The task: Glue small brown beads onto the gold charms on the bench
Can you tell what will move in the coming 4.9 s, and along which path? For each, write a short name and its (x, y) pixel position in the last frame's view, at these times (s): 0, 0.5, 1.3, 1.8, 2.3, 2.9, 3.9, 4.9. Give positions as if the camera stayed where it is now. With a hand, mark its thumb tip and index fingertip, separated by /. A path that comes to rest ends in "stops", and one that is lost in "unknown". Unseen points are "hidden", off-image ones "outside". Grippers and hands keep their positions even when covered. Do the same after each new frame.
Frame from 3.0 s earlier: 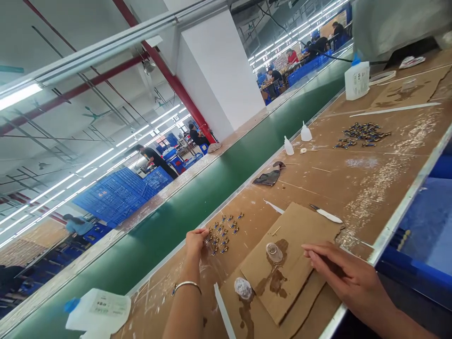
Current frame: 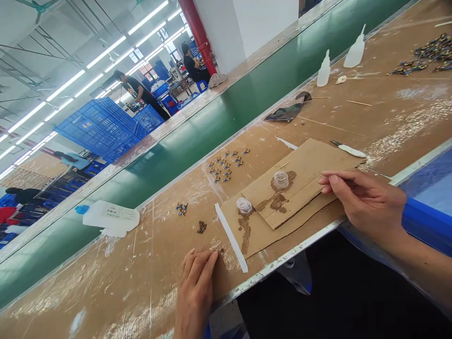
left hand: (207, 267)/(218, 254) (211, 267)/(222, 250) (223, 253)/(226, 249) (213, 269)/(221, 260) (216, 273)/(223, 263) (200, 262)/(203, 253) (196, 244)/(199, 247) (211, 279)/(214, 271)

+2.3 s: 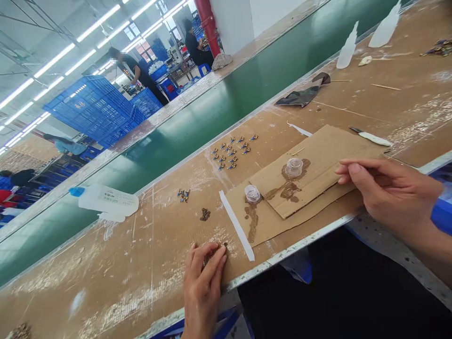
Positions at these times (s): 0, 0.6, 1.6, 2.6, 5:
left hand: (219, 260)/(227, 250) (202, 249)/(205, 240) (198, 231)/(201, 234) (214, 266)/(217, 258) (197, 269)/(201, 258)

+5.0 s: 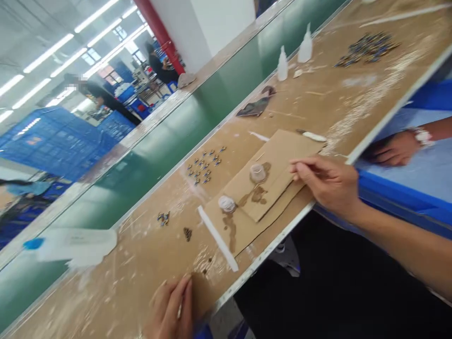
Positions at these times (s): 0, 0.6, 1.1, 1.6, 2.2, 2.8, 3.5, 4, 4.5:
left hand: (185, 298)/(188, 284) (190, 302)/(196, 284) (197, 304)/(200, 287) (190, 300)/(191, 286) (187, 245)/(190, 243) (185, 304)/(188, 294) (191, 317)/(189, 302) (193, 315)/(193, 299) (159, 258)/(164, 255)

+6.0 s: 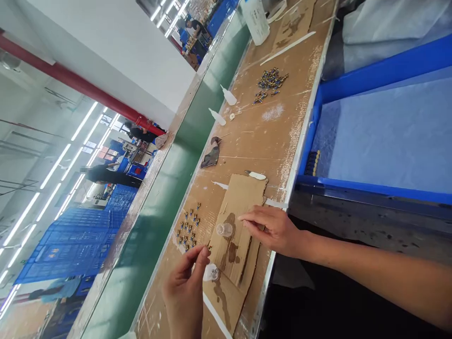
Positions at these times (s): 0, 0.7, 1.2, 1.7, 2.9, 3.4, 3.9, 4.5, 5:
gold and blue charm: (208, 249) (218, 296) outside outside outside outside outside outside outside
small white-handled knife: (256, 175) (256, 175) (256, 175) (256, 175) (254, 173) outside outside outside outside
left hand: (206, 253)/(201, 250) (216, 306)/(211, 300) outside outside outside outside outside outside outside
right hand: (248, 224)/(239, 223) (250, 227)/(241, 226) outside outside (249, 171)/(260, 169) outside outside outside outside

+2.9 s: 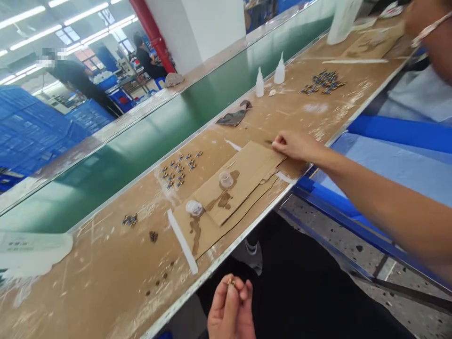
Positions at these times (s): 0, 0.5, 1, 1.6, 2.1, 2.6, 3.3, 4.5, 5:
gold and blue charm: (232, 282) (250, 316) outside outside (259, 324) (266, 330) (266, 329) (255, 312) (263, 322)
small white-handled knife: (274, 144) (263, 299) (287, 338) (286, 338) (276, 301) (281, 326) (280, 324) (275, 285) (281, 314)
left hand: (234, 288)/(230, 281) (252, 323)/(249, 315) outside outside (259, 325)/(265, 332) (270, 335)/(267, 329) (267, 331)/(266, 331) (252, 311)/(258, 320) (266, 322)/(264, 320)
right hand: (273, 139)/(279, 145) (266, 300)/(263, 316) outside outside (275, 299)/(284, 315) outside (278, 336)/outside (268, 287)/(268, 299) (273, 324)/(280, 335)

